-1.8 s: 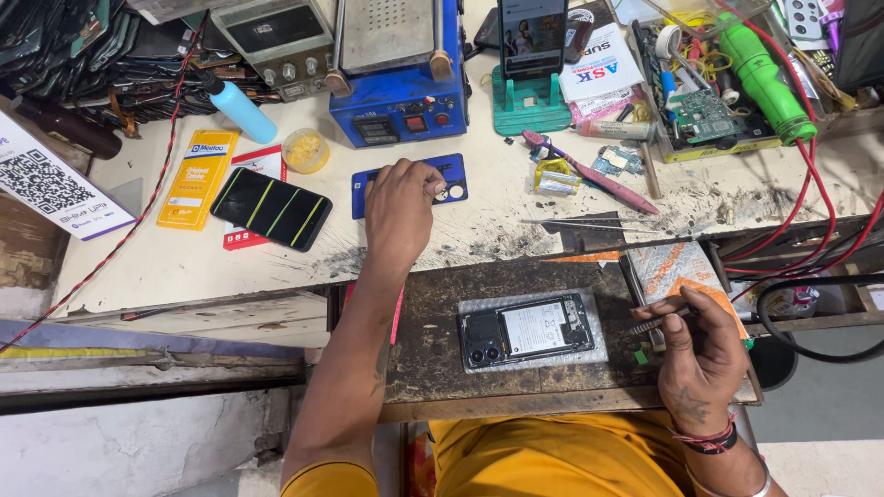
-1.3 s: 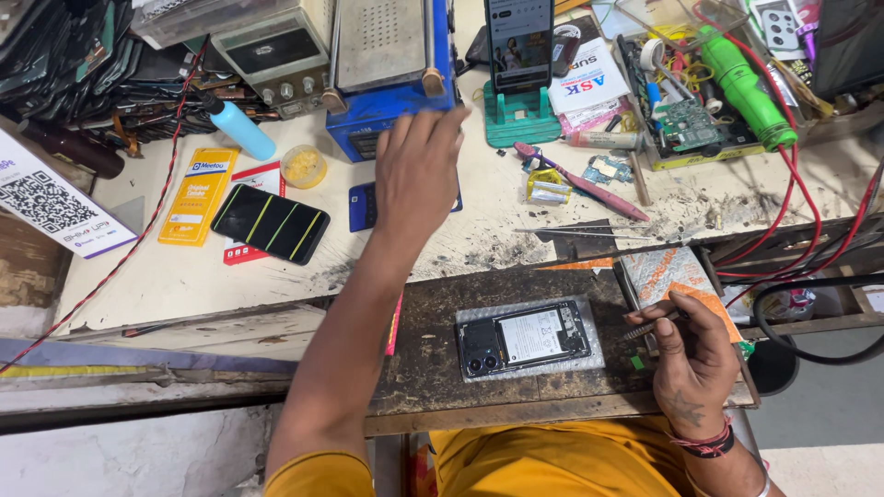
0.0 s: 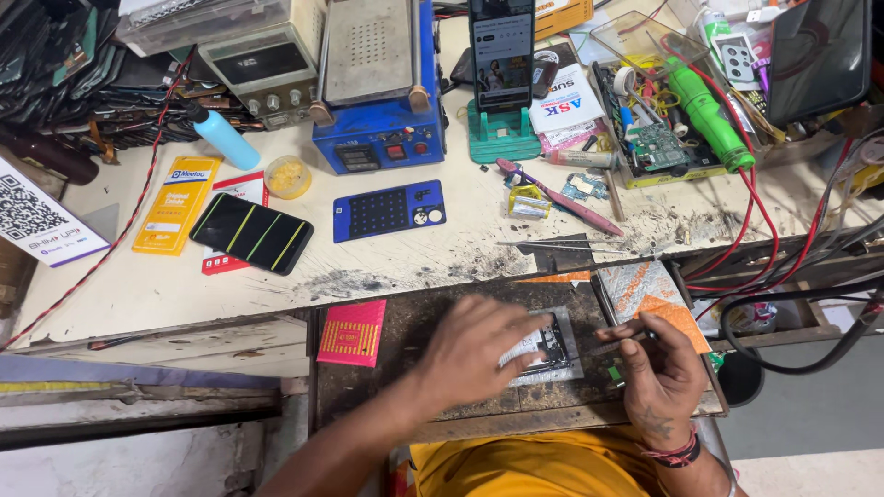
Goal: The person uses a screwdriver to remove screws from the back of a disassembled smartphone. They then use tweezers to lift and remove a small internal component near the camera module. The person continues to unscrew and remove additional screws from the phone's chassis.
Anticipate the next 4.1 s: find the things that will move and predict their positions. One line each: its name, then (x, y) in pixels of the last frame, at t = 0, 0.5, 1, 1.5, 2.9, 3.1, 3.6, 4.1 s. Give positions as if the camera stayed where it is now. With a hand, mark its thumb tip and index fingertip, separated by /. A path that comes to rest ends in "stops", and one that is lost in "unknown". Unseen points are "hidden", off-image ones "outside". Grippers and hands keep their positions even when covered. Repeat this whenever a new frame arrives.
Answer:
silver precision screwdriver: (617, 344) (567, 347) (590, 345) (605, 355) hidden hidden hidden hidden
left hand: (539, 355)/(543, 320) (509, 344)/(518, 344) (515, 340)/(515, 321) (518, 346)/(516, 320) (515, 343)/(517, 316) (516, 343)/(517, 315) (511, 342)/(518, 324) outside
right hand: (627, 344)/(643, 316) (580, 354)/(585, 344) (595, 359)/(582, 337) (623, 367)/(609, 353) (585, 378)/(599, 377) (578, 377)/(573, 362) (575, 391)/(560, 371) (573, 395)/(578, 386)

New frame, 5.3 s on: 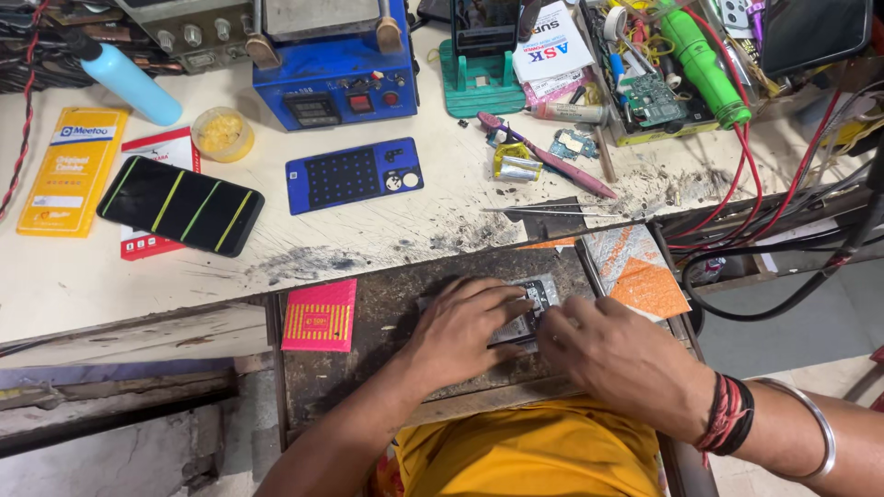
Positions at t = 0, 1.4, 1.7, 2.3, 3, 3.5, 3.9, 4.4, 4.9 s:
silver precision screwdriver: hidden (600, 311) (584, 306) (568, 314) stops
left hand: (514, 355)/(524, 305) (535, 338)/(537, 324) (530, 331)/(538, 330) (541, 324)/(541, 318) (384, 179)/(380, 173) (384, 189)/(384, 158) (397, 200)/(390, 176) (396, 199)/(391, 180) (430, 270)/(429, 243)
right hand: (577, 359)/(555, 334) (613, 337)/(584, 318) (588, 315)/(582, 294) (569, 327)/(558, 299) stops

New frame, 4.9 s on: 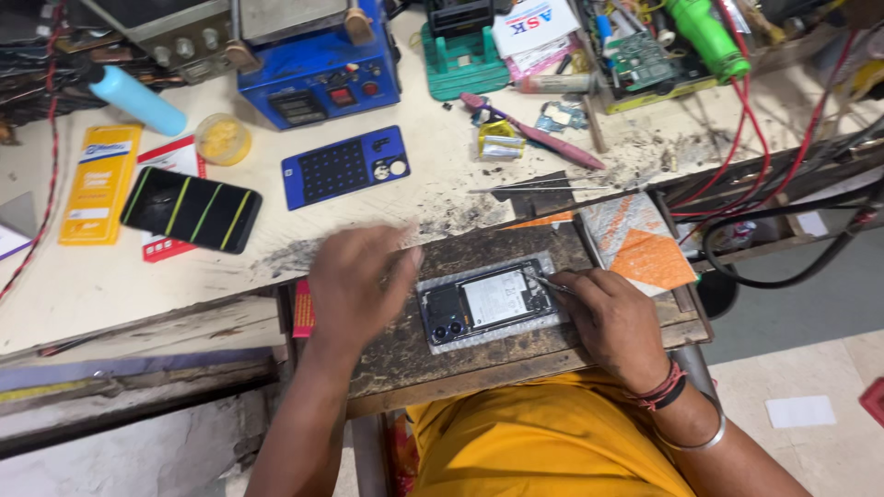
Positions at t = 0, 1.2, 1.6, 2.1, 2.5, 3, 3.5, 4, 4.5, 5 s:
silver precision screwdriver: (555, 286) (540, 284) (487, 289) (479, 276) (473, 273) hidden hidden hidden (438, 268) (441, 267)
left hand: (414, 254)/(409, 228) (457, 344)/(451, 262) (456, 344)/(451, 261) (454, 345)/(452, 260) (454, 344)/(451, 260) (455, 343)/(445, 264) (456, 343)/(447, 268) (455, 344)/(450, 282) (453, 343)/(451, 278) (458, 330)/(452, 273)
right hand: (564, 301)/(555, 277) (561, 292)/(548, 276) (517, 295)/(487, 284) (505, 285)/(481, 275) (491, 278)/(476, 271) (472, 286)/(482, 275) (458, 290)/(467, 279) (459, 298)/(465, 290) (469, 286)/(463, 277) (480, 284)/(469, 278)

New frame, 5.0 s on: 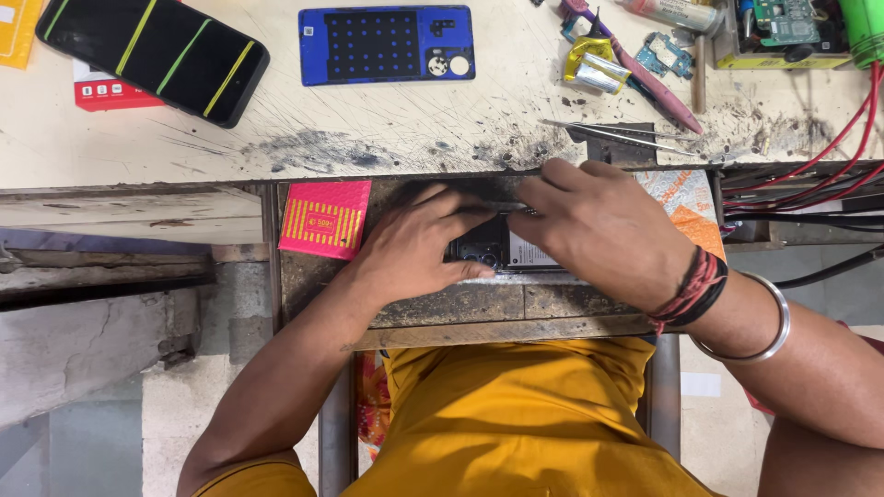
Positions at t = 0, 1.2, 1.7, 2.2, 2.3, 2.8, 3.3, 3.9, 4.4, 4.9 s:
silver precision screwdriver: (500, 206) (525, 236) (527, 242) (524, 239) (524, 239) (523, 239) (524, 239) stops
black smartphone with colourful wallpaper: hidden hidden outside outside outside (846, 0) (802, 17) (756, 48) (748, 50) (748, 50)
left hand: (486, 279)/(490, 213) (471, 231)/(484, 228) (473, 233)/(482, 228) (474, 231)/(482, 227) (474, 231)/(481, 225) (469, 232)/(481, 226) (475, 233)/(483, 227) (477, 233)/(483, 227) (471, 232)/(484, 225) (488, 237)/(487, 224)
right hand: (546, 236)/(532, 226) outside outside outside outside (728, 54)/outside (714, 82)/outside (723, 125)/(816, 54) (771, 89)/(809, 22) (615, 250)/(626, 215)

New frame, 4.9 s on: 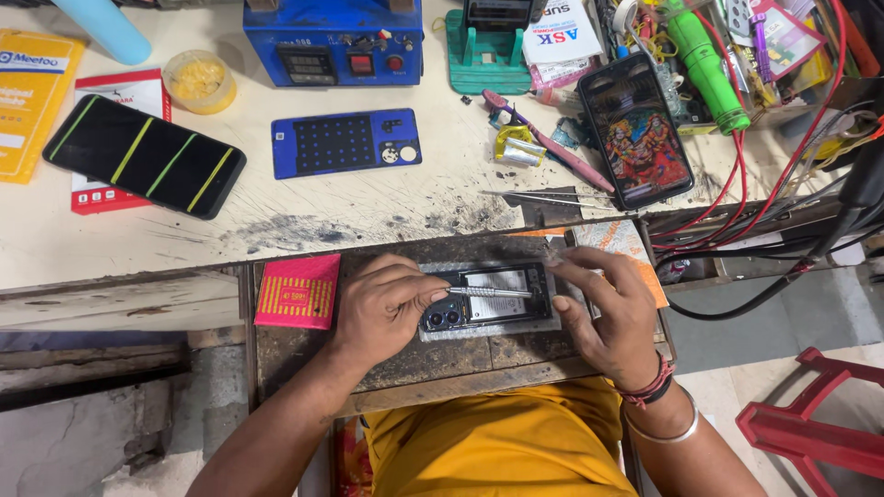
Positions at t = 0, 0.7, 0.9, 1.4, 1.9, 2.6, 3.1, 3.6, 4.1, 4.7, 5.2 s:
silver precision screwdriver: (483, 291) (500, 307) (490, 296) (488, 287) (489, 288) (496, 300) (512, 270) (491, 262) (476, 277) (448, 287) hidden
left hand: (445, 294)/(444, 283) (457, 308)/(455, 299) (450, 297)/(446, 291) (447, 293)/(442, 286) (450, 293)/(446, 288) (454, 298)/(450, 290) (449, 289)/(445, 282) (432, 282)/(428, 271) (430, 282)/(428, 271) (428, 282)/(430, 275) (421, 280)/(430, 268)
right hand: (552, 294)/(556, 263) (504, 319)/(504, 299) (584, 261)/(600, 223) (582, 183)/(607, 135) (605, 186)/(623, 157) (506, 312)/(511, 298) (514, 280)/(530, 256) (494, 267)/(509, 226) (476, 281)/(492, 249) (448, 292)/(450, 272) (425, 306)/(406, 305)

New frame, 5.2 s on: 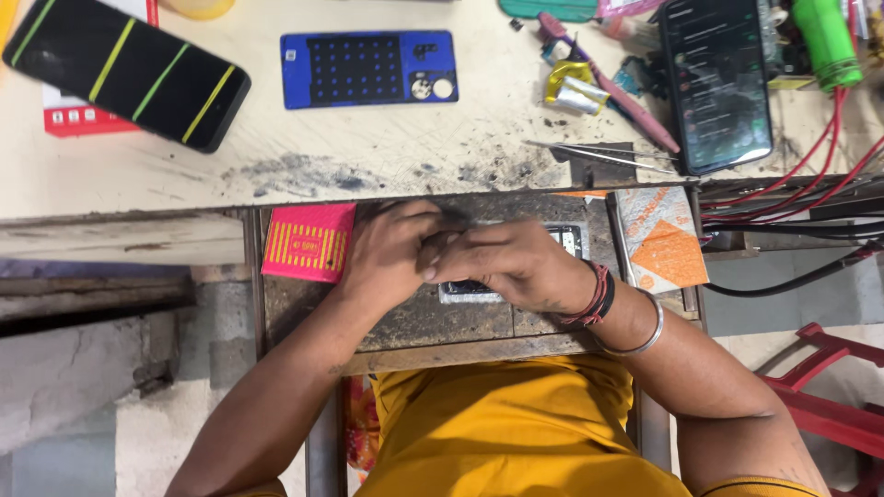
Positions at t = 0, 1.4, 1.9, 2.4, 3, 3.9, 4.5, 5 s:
silver precision screwdriver: hidden (452, 242) (440, 256) (440, 261) (440, 257) (439, 252) (484, 234) (483, 237)
left hand: (445, 237)/(457, 224) (476, 264)/(449, 238) (480, 270)/(450, 243) (462, 267)/(458, 251) (471, 271)/(450, 251) (461, 276)/(455, 242) (459, 277)/(462, 243) (451, 265)/(457, 245)
right hand: (456, 271)/(435, 269) (734, 163)/(726, 155) (467, 288)/(456, 254) (472, 283)/(461, 260) (466, 281)/(454, 264) (468, 268)/(456, 246) (482, 230)/(479, 198) (484, 230)/(484, 204)

